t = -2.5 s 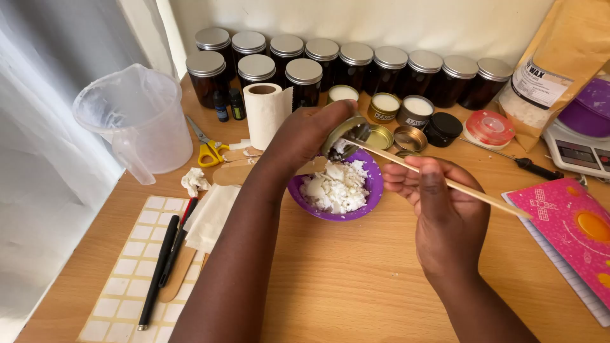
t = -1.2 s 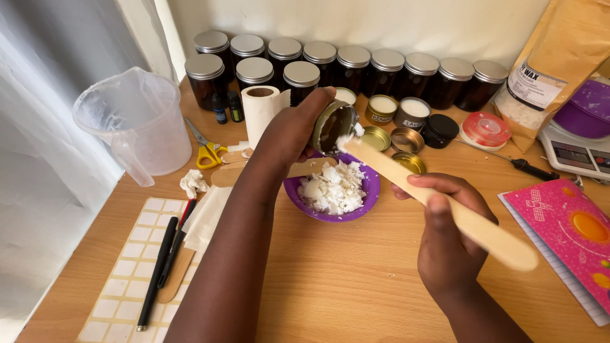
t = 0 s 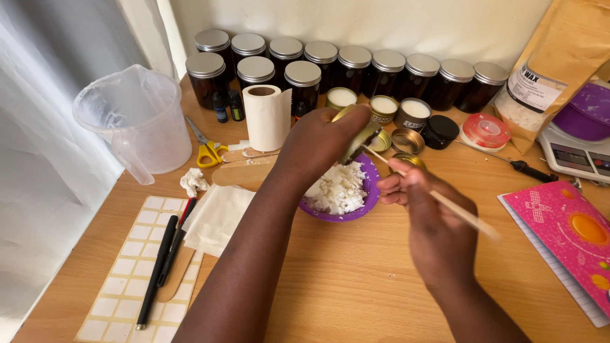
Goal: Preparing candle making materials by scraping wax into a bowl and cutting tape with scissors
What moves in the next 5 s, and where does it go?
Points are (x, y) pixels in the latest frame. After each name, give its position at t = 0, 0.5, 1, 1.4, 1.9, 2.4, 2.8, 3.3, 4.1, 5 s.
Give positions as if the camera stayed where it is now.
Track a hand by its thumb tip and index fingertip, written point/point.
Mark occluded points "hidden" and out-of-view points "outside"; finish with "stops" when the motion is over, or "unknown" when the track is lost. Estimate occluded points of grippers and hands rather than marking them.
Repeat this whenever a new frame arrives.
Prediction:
olive-gold candle tin: (356, 133) (355, 150) (337, 130) (346, 142) (326, 106) (334, 134) (346, 150) (365, 142) (317, 119) (363, 142)
wide wooden craft stick: (429, 191) (442, 189) (440, 196) (433, 194) (443, 196) (465, 209) (419, 201) (430, 182) (443, 184) (430, 187)
left hand: (365, 106)/(345, 141) (375, 126)/(353, 154) (350, 113)/(317, 136) (366, 137)/(340, 143) (310, 67)/(327, 82) (323, 108)/(332, 115) (360, 110)/(358, 133) (364, 106)/(371, 121) (300, 81)/(314, 89) (371, 115)/(364, 100)
right hand: (412, 174)/(392, 161) (423, 175)/(403, 171) (428, 184)/(408, 177) (419, 183)/(402, 182) (430, 184)/(412, 184) (457, 198)/(436, 193) (400, 192)/(388, 179) (446, 165)/(410, 176) (445, 179)/(422, 152) (429, 170)/(399, 180)

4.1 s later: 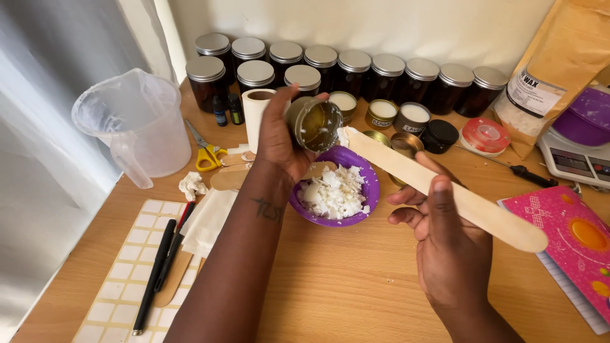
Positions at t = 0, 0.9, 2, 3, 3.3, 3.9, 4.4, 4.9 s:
olive-gold candle tin: (315, 124) (362, 146) (307, 117) (338, 144) (346, 149) (349, 152) (344, 139) (321, 116)
wide wooden craft stick: (441, 190) (428, 192) (410, 209) (440, 196) (419, 214) (412, 227) (414, 187) (450, 193)
left hand: (298, 86)/(313, 93) (369, 120)/(363, 105) (278, 104)/(305, 88) (352, 108)/(336, 107) (361, 121)/(347, 106) (366, 124)/(351, 105) (354, 107)/(338, 99) (294, 96)/(317, 98)
right hand: (444, 185)/(420, 158) (427, 175)/(397, 185) (381, 204)/(373, 183) (438, 181)/(407, 179) (389, 201)/(373, 188) (380, 204)/(375, 183) (421, 175)/(388, 184) (433, 178)/(412, 176)

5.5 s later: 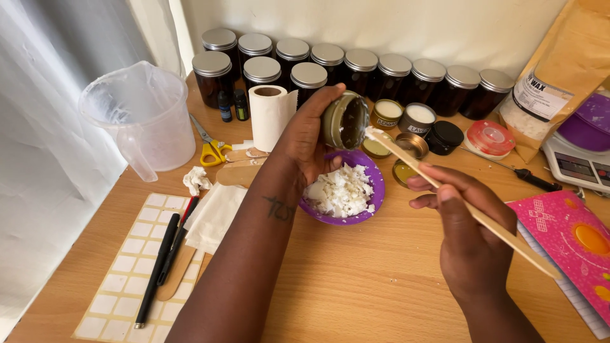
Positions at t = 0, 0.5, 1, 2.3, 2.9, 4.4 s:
olive-gold candle tin: (345, 121) (363, 139) (358, 139) (366, 126) (367, 129) (346, 148)
wide wooden craft stick: (461, 203) (440, 200) (448, 194) (419, 172) (444, 187) (432, 217)
left hand: (343, 84)/(354, 106) (374, 109)/(373, 124) (374, 109)/(360, 130) (374, 116)/(364, 96) (363, 131)/(378, 96) (359, 119)/(339, 133)
right hand: (443, 188)/(426, 168) (424, 187)/(399, 175) (432, 180)/(415, 186) (442, 178)/(416, 180) (450, 172)/(410, 180) (412, 196)/(400, 167)

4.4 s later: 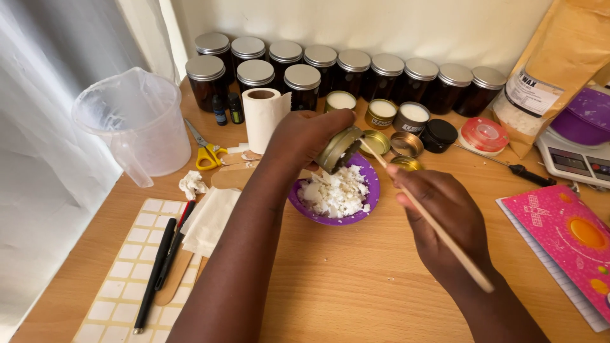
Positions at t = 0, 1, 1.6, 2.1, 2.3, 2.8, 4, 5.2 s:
olive-gold candle tin: (338, 149) (307, 97) (298, 88) (288, 90) (315, 97) (380, 140) (426, 191) (499, 187)
wide wooden craft stick: (425, 214) (422, 184) (387, 188) (372, 206) stops
gold tin lid: (406, 167) (406, 167) (406, 167) (406, 167) (406, 167) (445, 158) (461, 192) (507, 179)
left hand: (350, 120)/(331, 134) (307, 76)/(291, 78) (274, 64)/(287, 76) (263, 77)/(293, 82) (290, 81)/(316, 89) (336, 115)/(372, 125) (430, 204)/(387, 156) (359, 176)/(455, 186)
right hand: (404, 194)/(392, 166) (414, 178)/(398, 174) (381, 194)/(382, 182) (401, 228)/(389, 168) (418, 199)/(416, 167) (447, 170)/(447, 170) (465, 173)/(416, 148) (404, 243)/(381, 186)

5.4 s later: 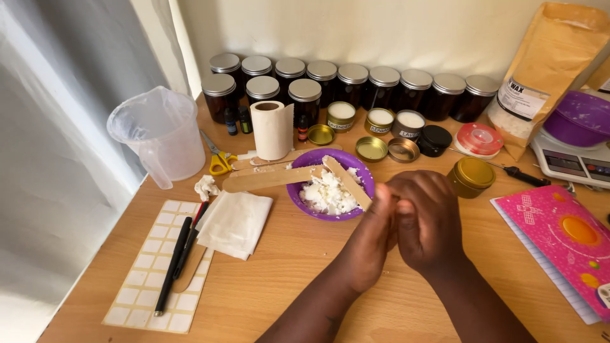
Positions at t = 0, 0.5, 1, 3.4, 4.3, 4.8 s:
wide wooden craft stick: (358, 193) (358, 193) (358, 193) (358, 193) (358, 193) (332, 203)
folded white paper tissue: (234, 223) (234, 223) (234, 223) (470, 249) (397, 211) (475, 202)
purple bowl of wax flakes: (330, 185) (330, 185) (330, 185) (330, 185) (327, 185) (309, 185)
wide wooden craft stick: (274, 178) (274, 178) (274, 178) (274, 178) (274, 178) (253, 171)
left hand: (381, 187)/(429, 197) (296, 146)/(320, 177) (348, 192)/(399, 181) (432, 323)/(435, 306) (296, 200)/(300, 215) (274, 192)/(275, 206)
right hand: (402, 204)/(384, 191) (421, 171)/(399, 181) (384, 273)/(338, 203) (475, 246)/(460, 241) (399, 218)/(385, 202) (486, 200)/(480, 195)

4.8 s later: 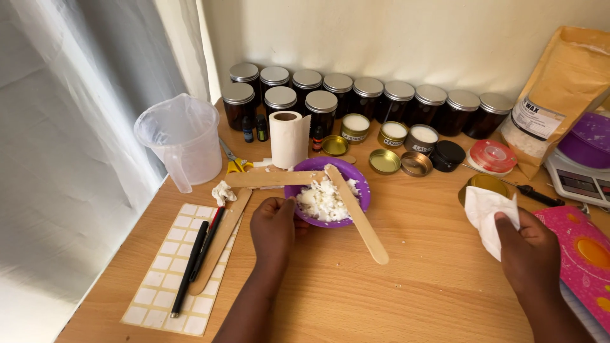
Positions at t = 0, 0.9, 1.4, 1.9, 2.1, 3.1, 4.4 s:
wide wooden craft stick: (356, 213) (340, 212) stops
folded white paper tissue: (490, 217) (425, 248) (329, 273) (461, 288) (439, 294) (472, 274) (426, 236)
purple bowl of wax flakes: (327, 193) (314, 189) stops
left hand: (292, 199)/(294, 213) (248, 198)/(261, 206) (249, 201)/(271, 207) (276, 228)/(297, 226) (348, 281)/(354, 261) (314, 250)/(323, 248) (433, 237)/(419, 223)
right hand: (501, 216)/(495, 211) (423, 240)/(426, 253) (336, 281)/(328, 291) (462, 292)/(459, 296) (442, 285)/(430, 294) (475, 277)/(487, 288) (430, 227)/(437, 209)

